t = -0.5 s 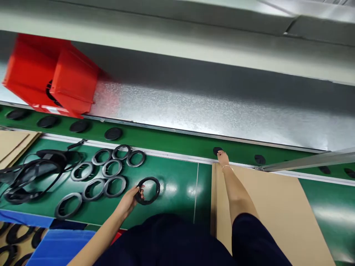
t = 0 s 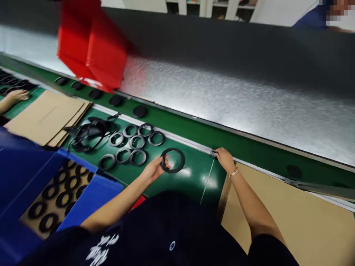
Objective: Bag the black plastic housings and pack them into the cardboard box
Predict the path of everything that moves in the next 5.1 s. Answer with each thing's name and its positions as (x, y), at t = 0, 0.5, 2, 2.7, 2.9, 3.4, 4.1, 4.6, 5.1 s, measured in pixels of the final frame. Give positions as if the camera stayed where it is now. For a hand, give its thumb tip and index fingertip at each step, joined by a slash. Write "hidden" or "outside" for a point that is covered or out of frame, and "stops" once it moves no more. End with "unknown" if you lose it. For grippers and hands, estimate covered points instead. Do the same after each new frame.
black plastic ring: (172, 160) (176, 162) (153, 166) (177, 176) (176, 178) (175, 180) (176, 182) stops
thin black round disc: (215, 153) (186, 179) (184, 183) (161, 191) (162, 191) (161, 196) (162, 196) stops
left hand: (165, 159)/(167, 159) (141, 177)/(146, 175) (114, 185)/(115, 187) (114, 211)/(135, 199) (112, 216)/(135, 202) (108, 221)/(127, 210) (108, 221)/(127, 210) (112, 215)/(130, 210) (112, 216)/(129, 212)
right hand: (215, 156)/(216, 156) (180, 181)/(181, 179) (175, 185)/(178, 188) (131, 233)/(135, 226) (130, 229)/(135, 226) (124, 234)/(127, 238) (127, 233)/(131, 230) stops

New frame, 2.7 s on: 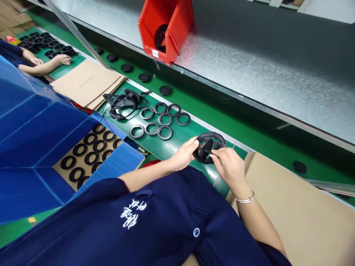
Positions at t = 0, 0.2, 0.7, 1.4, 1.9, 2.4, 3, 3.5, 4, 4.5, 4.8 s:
black plastic ring: (210, 148) (209, 149) (207, 152) (206, 154) (205, 155) (206, 155) (207, 155) (208, 154) (207, 155) stops
thin black round disc: (206, 150) (206, 151) (203, 155) (204, 156) stops
left hand: (201, 139)/(205, 140) (201, 141)/(206, 142) (199, 144)/(202, 145) (198, 144)/(200, 147) stops
right hand: (213, 155)/(213, 154) (210, 154)/(211, 154) (205, 157)/(207, 160) (205, 158)/(205, 158) stops

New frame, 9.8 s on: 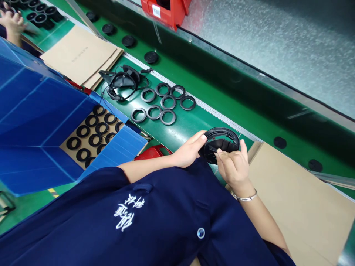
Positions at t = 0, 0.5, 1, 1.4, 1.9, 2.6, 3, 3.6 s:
black plastic ring: (220, 146) (218, 147) (218, 148) (215, 151) (207, 160) (208, 160) (208, 160) (198, 140)
thin black round disc: (219, 151) (217, 149) (217, 150) (215, 152) (207, 161) (208, 161) (208, 161) (225, 136)
left hand: (210, 134)/(214, 137) (210, 134)/(213, 138) (210, 135)/(212, 139) (208, 137)/(211, 141) (201, 146)/(205, 150) (202, 148)/(206, 150) (202, 147)/(206, 150) (193, 133)/(195, 136)
right hand: (218, 154)/(216, 153) (215, 153)/(216, 153) (215, 154)/(217, 153) (213, 157)/(213, 156) (207, 165)/(207, 163) (208, 165)/(208, 164) (208, 164)/(209, 163) (228, 146)/(230, 145)

